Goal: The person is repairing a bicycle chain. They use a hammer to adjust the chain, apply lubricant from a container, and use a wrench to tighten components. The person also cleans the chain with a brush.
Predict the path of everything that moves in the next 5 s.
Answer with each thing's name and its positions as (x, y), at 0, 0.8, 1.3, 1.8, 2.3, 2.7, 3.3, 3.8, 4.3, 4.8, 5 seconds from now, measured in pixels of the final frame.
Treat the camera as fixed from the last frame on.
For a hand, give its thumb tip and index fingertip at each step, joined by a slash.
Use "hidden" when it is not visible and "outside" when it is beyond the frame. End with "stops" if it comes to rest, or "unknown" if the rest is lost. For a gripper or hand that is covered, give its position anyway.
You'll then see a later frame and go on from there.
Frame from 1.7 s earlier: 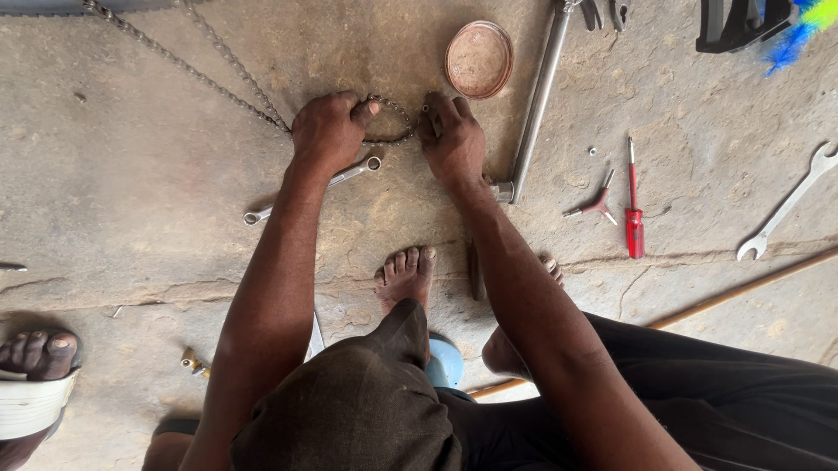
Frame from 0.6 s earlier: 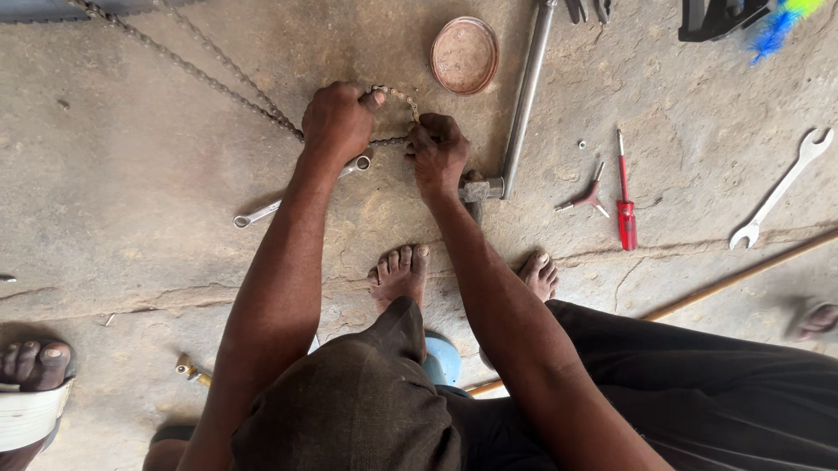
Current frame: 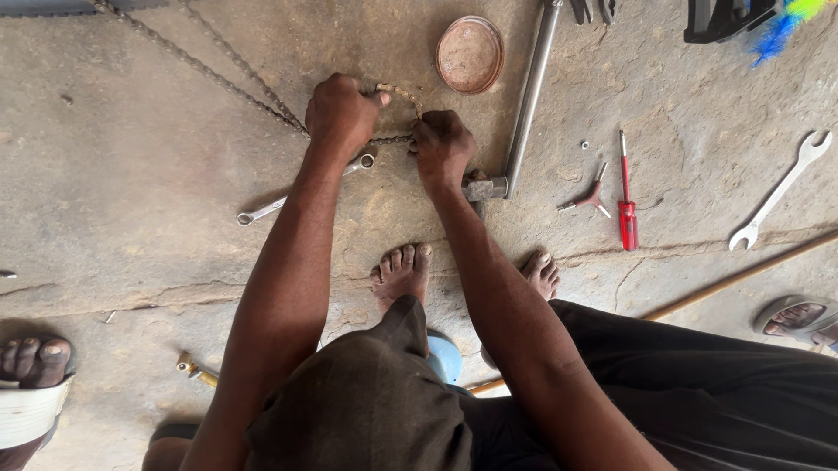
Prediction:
bicycle chain: (288, 122) (293, 124) (294, 128) (297, 129) (297, 129) (288, 125) (288, 126) (291, 124) (282, 109) (285, 92) (269, 97)
small hammer with dark wooden handle: (479, 207) (479, 207) (479, 207) (479, 207) (479, 207) (462, 220) (455, 162) (464, 190) (470, 244) (504, 184) (504, 184)
left hand: (389, 95)/(366, 114) (388, 104)/(359, 106) (387, 103)/(361, 110) (387, 107)/(357, 101) (384, 103)/(356, 103) (385, 103)/(357, 104) (385, 104)/(357, 105) (389, 109)/(357, 107) (416, 121)/(413, 114) (443, 143)/(438, 127) (434, 119)/(444, 102)
right hand: (420, 122)/(423, 120) (463, 131)/(463, 125) (449, 123)/(455, 124) (425, 115)/(426, 109) (422, 112)/(423, 106) (464, 200)/(490, 179) (458, 160)/(453, 150) (468, 174)/(456, 176) (446, 171)/(457, 136) (470, 167)/(465, 139) (474, 151)/(461, 139)

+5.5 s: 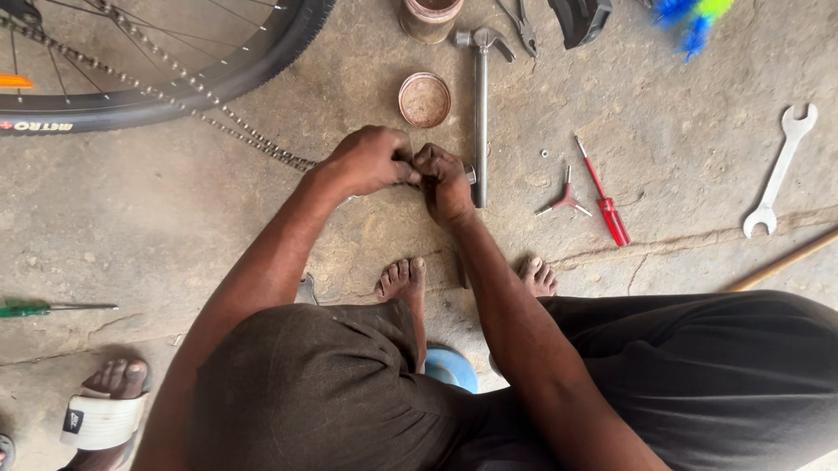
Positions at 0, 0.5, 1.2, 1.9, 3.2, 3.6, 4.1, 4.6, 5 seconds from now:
bicycle chain: (278, 153) (268, 153) (267, 141) (206, 100) (231, 124) (237, 92) (226, 140) (237, 142) (260, 158)
left hand: (414, 180)/(403, 170) (390, 148)/(375, 155) (392, 146)/(367, 163) (324, 157)/(318, 159) (384, 166)/(367, 147) (364, 172)/(366, 154) (392, 143)/(384, 147) (395, 136)/(382, 153) (369, 173)/(349, 177)
right hand: (425, 163)/(424, 166) (403, 149)/(398, 160) (388, 164)/(384, 181) (352, 178)/(341, 185) (394, 177)/(384, 164) (388, 184)/(382, 166) (418, 158)/(408, 134) (421, 154)/(419, 134) (392, 180)/(393, 174)

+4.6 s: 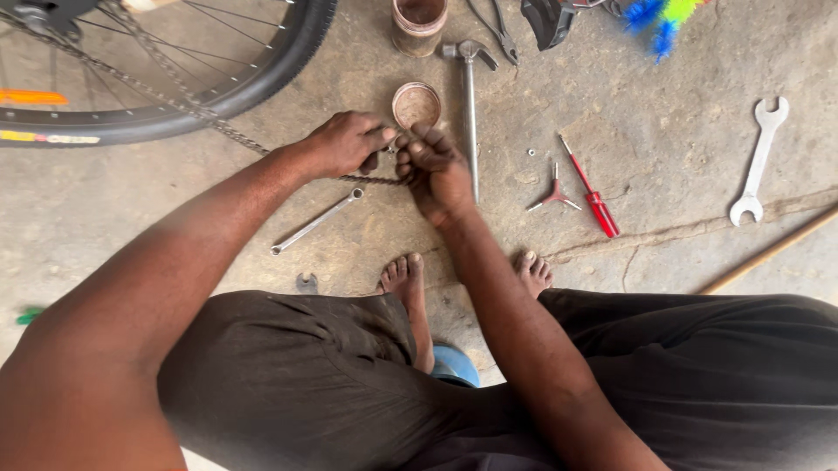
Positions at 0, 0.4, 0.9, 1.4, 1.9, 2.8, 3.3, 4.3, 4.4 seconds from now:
bicycle chain: (249, 143) (274, 165) (275, 162) (282, 168) (284, 172) (287, 176) (289, 176) (294, 180) (294, 181)
small silver nut: (530, 152) (530, 152) (530, 152) (530, 152) hidden hidden hidden (387, 153) (386, 154)
left hand: (391, 132)/(381, 150) (374, 174)/(356, 180) (359, 145)/(348, 155) (357, 145)/(348, 156) (359, 148)/(351, 158) stops
right hand: (417, 149)/(414, 130) (396, 181)/(397, 175) (406, 163)/(396, 157) (528, 153)/(534, 142) (512, 135)/(512, 132) (395, 149)/(396, 142) (390, 145)/(390, 136) (402, 162)/(400, 156) (402, 163)/(400, 156)

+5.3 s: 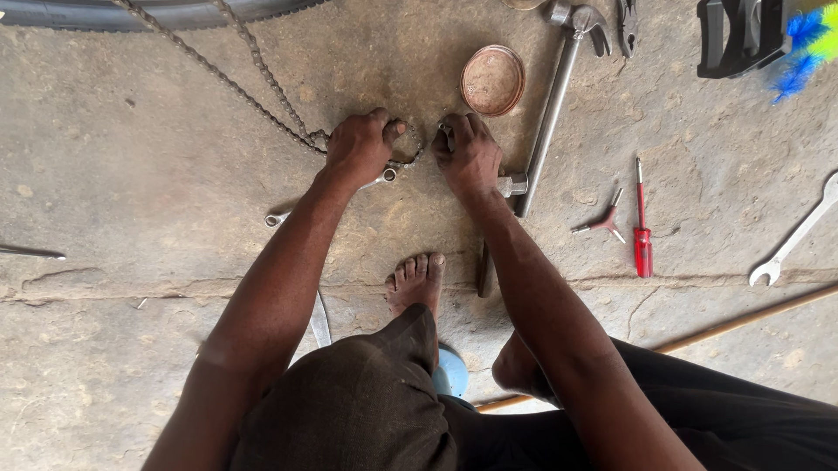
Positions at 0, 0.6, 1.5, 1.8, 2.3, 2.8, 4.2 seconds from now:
bicycle chain: (304, 140) (301, 137) (313, 137) (314, 136) (319, 140) (320, 138) (325, 147)
left hand: (404, 127)/(387, 129) (405, 124)/(388, 129) (417, 121)/(404, 130) (418, 119)/(402, 134) (420, 120)/(403, 135) (418, 125)/(405, 139) (423, 134)/(402, 136)
right hand: (443, 138)/(448, 121) (444, 143)/(446, 138) (435, 149)/(438, 150) (436, 149)/(439, 150) (436, 150)/(440, 151) (435, 150)/(437, 155) (454, 147)/(451, 133)

